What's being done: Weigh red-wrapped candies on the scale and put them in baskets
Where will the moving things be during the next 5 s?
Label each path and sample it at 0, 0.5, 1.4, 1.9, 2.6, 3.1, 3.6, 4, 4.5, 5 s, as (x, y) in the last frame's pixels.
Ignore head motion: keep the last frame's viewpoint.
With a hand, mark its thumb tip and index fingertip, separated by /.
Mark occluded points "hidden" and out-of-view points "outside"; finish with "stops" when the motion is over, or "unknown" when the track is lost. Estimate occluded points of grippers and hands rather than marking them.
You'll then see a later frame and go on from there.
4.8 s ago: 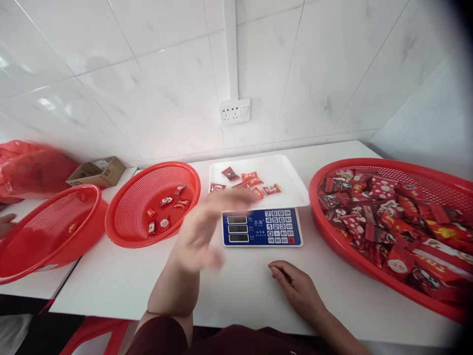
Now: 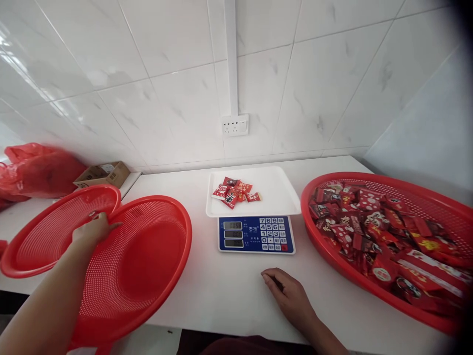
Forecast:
red plastic basket: (61, 231) (56, 236) (53, 238) stops
red plastic basket: (127, 268) (155, 203) stops
small dark red candy: (231, 181) (231, 181) (231, 181) (231, 181) (231, 181) (232, 181) (203, 175) (184, 200) stops
red candy packet with dark lettering: (230, 198) (230, 198) (230, 194) (228, 191) (182, 205) stops
red and white candy packet: (221, 191) (221, 191) hidden hidden (227, 193) (158, 220) stops
small orange-red candy: (241, 197) (241, 197) (241, 197) (241, 197) (241, 197) (241, 197) (241, 197) (240, 197) (204, 208) (174, 217)
left hand: (122, 217)/(104, 215) (128, 205)/(116, 199) (231, 200)/(234, 184) (230, 195)/(232, 179) (225, 198)/(226, 187) (223, 190)/(226, 181) (200, 183)/(205, 175) (242, 200)/(241, 187) (201, 190)/(202, 180) (241, 194)/(244, 190)

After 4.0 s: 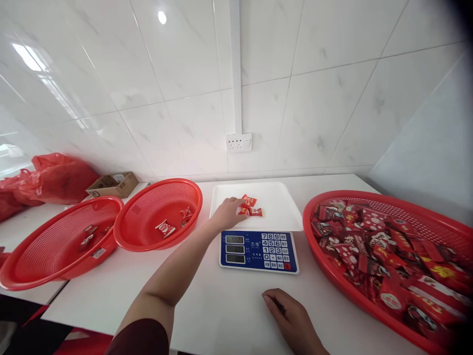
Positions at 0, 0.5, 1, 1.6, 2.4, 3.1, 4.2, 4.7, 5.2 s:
red plastic basket: (158, 215) (158, 215) (158, 215) (155, 216) (152, 218) (148, 219) (151, 217) stops
small orange-red candy: (243, 211) (207, 220) (177, 228) (177, 228) (177, 228) hidden hidden hidden hidden
dark red packet with white logo: hidden hidden hidden hidden hidden hidden hidden (257, 199) (237, 212)
dark red packet with white logo: hidden hidden hidden hidden hidden hidden hidden (278, 210) (265, 210)
left hand: (245, 214)/(244, 201) (205, 202)/(207, 193) (244, 208)/(247, 205) (197, 221)/(194, 214) (196, 231)/(194, 219) (195, 227)/(192, 216) (260, 244)/(264, 233) (262, 204)/(263, 208) (228, 213)/(236, 207)
right hand: (265, 297)/(262, 304) (264, 296)/(262, 305) (262, 298)/(261, 303) (253, 218)/(250, 211) (238, 199)/(236, 195) (246, 206)/(242, 191) (373, 219)/(375, 219) (268, 214)/(269, 207) (263, 206)/(265, 203)

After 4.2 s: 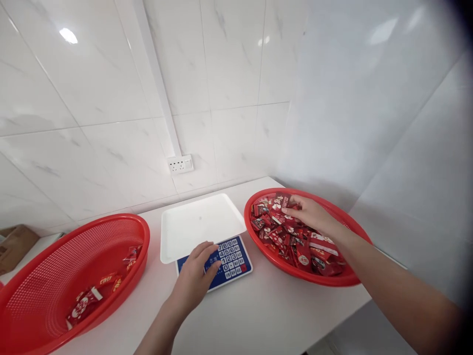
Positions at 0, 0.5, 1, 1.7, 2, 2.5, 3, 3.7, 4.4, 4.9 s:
dark red packet with white logo: hidden (206, 216) (191, 235) stops
dark red packet with white logo: hidden (226, 221) (216, 224) stops
red candy with yellow print: hidden hidden hidden (229, 213) (236, 220) (206, 230) stops
tiny orange candy: hidden hidden hidden hidden hidden hidden hidden hidden (283, 207) (191, 222)
left hand: (216, 259)/(218, 247) (209, 220)/(212, 223) (181, 239)/(189, 230) (216, 306)/(228, 301) (216, 310)/(229, 306) (214, 304)/(225, 301) (215, 300)/(223, 298) (215, 297)/(222, 295) (214, 301)/(224, 298) (211, 301)/(222, 297)
right hand: (281, 209)/(283, 208) (216, 227)/(216, 221) (213, 222)/(214, 218) (224, 209)/(223, 204) (231, 222)/(230, 215) (211, 232)/(205, 220) (307, 214)/(303, 207) (296, 211)/(291, 205) (278, 211)/(276, 206) (224, 215)/(214, 207)

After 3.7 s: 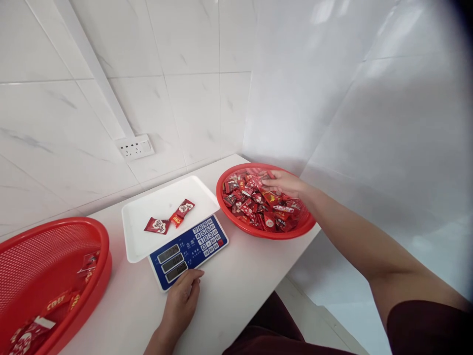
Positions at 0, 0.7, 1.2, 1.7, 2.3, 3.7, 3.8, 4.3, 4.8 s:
tiny orange candy: hidden (251, 181) (158, 213) stops
dark red packet with white logo: hidden hidden hidden hidden hidden hidden hidden (247, 195) (237, 192)
right hand: (261, 183)/(257, 178) (247, 185)/(244, 181) (195, 198)/(184, 192) unknown

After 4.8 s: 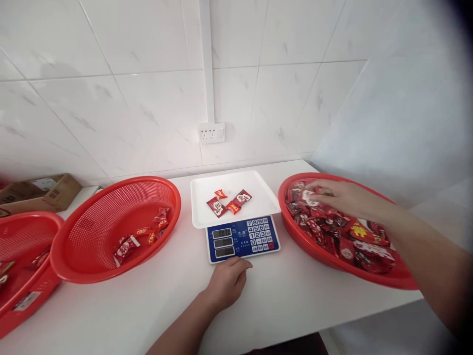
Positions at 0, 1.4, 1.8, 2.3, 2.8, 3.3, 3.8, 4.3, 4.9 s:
dark red packet with white logo: (309, 198) (233, 187) stops
large red candy packet: hidden hidden hidden hidden hidden hidden (303, 218) (309, 203) (233, 201)
right hand: (307, 197)/(303, 195) (360, 214)/(347, 205) (311, 206)/(302, 197) (304, 225)/(294, 215) (335, 225)/(331, 223) (318, 230)/(302, 217) (308, 231)/(297, 207) (321, 201)/(314, 192) (256, 231)/(245, 221)

